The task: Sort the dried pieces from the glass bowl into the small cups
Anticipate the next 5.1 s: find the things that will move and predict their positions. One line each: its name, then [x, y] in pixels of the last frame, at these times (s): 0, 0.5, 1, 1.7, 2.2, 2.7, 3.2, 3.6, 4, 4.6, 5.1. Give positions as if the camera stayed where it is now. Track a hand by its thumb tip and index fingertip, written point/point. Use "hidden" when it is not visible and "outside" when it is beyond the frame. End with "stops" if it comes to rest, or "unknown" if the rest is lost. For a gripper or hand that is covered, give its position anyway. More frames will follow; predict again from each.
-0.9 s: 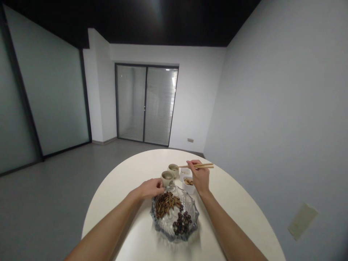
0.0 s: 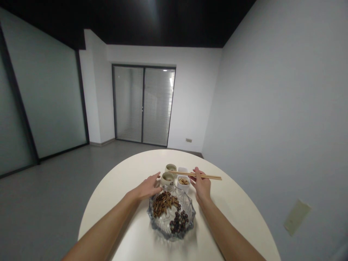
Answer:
wooden chopsticks: [196, 175] [196, 175] [198, 175] [194, 183] [195, 183] [194, 183] [194, 184] [195, 185] [197, 186] [199, 189] [199, 189]
left hand: [162, 190]/[161, 173] [165, 186]/[161, 170] [164, 163]/[169, 168] [159, 164]/[163, 167] [156, 182]/[157, 178] stops
right hand: [196, 168]/[194, 171] [195, 167]/[193, 171] [198, 167]/[195, 171] [186, 180]/[188, 184] [188, 179]/[190, 183] [187, 178]/[189, 183] [187, 178]/[189, 182] [188, 182]/[187, 179] [190, 183]/[189, 180] [188, 184]/[194, 196] [188, 183]/[194, 195]

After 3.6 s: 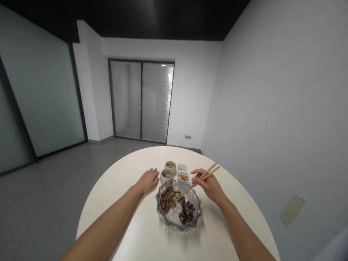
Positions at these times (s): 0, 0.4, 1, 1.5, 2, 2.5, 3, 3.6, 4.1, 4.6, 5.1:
wooden chopsticks: [199, 181] [201, 181] [203, 185] [203, 184] [201, 184] [207, 179] [197, 181] [195, 181] [200, 180] [198, 181] [196, 182]
right hand: [192, 178]/[191, 175] [194, 179]/[192, 175] [192, 180]/[198, 191] [192, 179]/[198, 191] [191, 181]/[195, 192] [196, 174]/[197, 184] [188, 175]/[189, 185] [186, 176]/[185, 182] [193, 174]/[188, 181] [192, 176]/[188, 184] [189, 178]/[186, 185]

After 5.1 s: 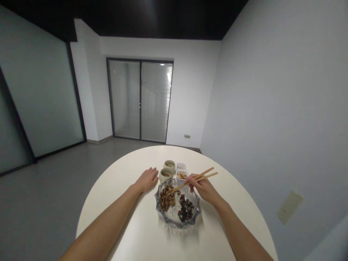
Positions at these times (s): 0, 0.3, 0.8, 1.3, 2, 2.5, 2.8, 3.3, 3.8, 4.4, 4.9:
right hand: [188, 176]/[185, 183] [190, 175]/[187, 183] [194, 171]/[189, 178] [187, 172]/[184, 178] [193, 172]/[187, 179] [186, 176]/[183, 182] [185, 177]/[181, 184] [191, 172]/[186, 178] [190, 170]/[185, 174] [192, 170]/[187, 174] [190, 174]/[186, 187]

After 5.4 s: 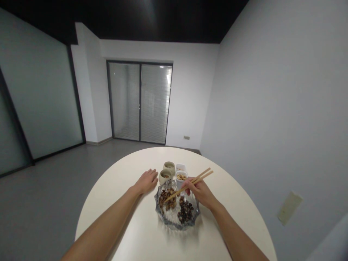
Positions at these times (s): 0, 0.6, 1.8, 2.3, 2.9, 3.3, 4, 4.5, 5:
wooden chopsticks: [189, 185] [191, 181] [196, 178] [192, 178] [196, 181] [196, 184] [198, 179] [196, 180] [194, 181]
right hand: [184, 180]/[181, 188] [185, 178]/[182, 185] [189, 173]/[185, 178] [186, 174]/[183, 178] [192, 173]/[189, 182] [193, 175]/[190, 185] [192, 175]/[189, 181] [189, 177]/[187, 182] [187, 177]/[184, 183]

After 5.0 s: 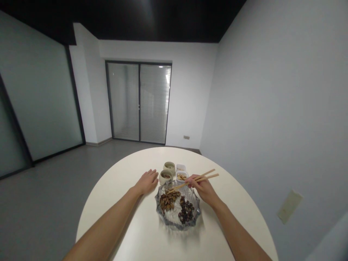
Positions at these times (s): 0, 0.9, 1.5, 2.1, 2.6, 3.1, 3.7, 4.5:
wooden chopsticks: [195, 181] [197, 179] [190, 179] [202, 179] [200, 178] [199, 178] [198, 180] [195, 168]
right hand: [188, 177]/[185, 183] [191, 175]/[188, 180] [184, 176]/[182, 177] [200, 170]/[195, 181] [197, 170]/[193, 181] [195, 171]/[192, 182] [193, 173]/[191, 184] [191, 162]/[186, 170]

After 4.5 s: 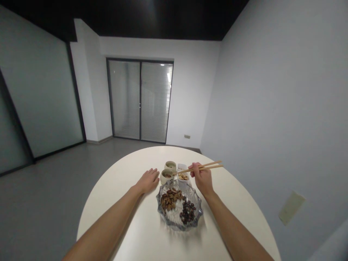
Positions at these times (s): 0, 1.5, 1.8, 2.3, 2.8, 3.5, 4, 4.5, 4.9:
wooden chopsticks: [198, 168] [203, 180] [202, 180] [206, 178] [193, 162] [194, 166] [205, 180] [204, 185] [201, 185]
right hand: [194, 163]/[188, 170] [200, 172]/[197, 183] [197, 174]/[194, 185] [201, 171]/[196, 180] [186, 157]/[183, 165] [189, 162]/[185, 168] [200, 173]/[197, 185] [199, 175]/[197, 188] [197, 177]/[194, 190]

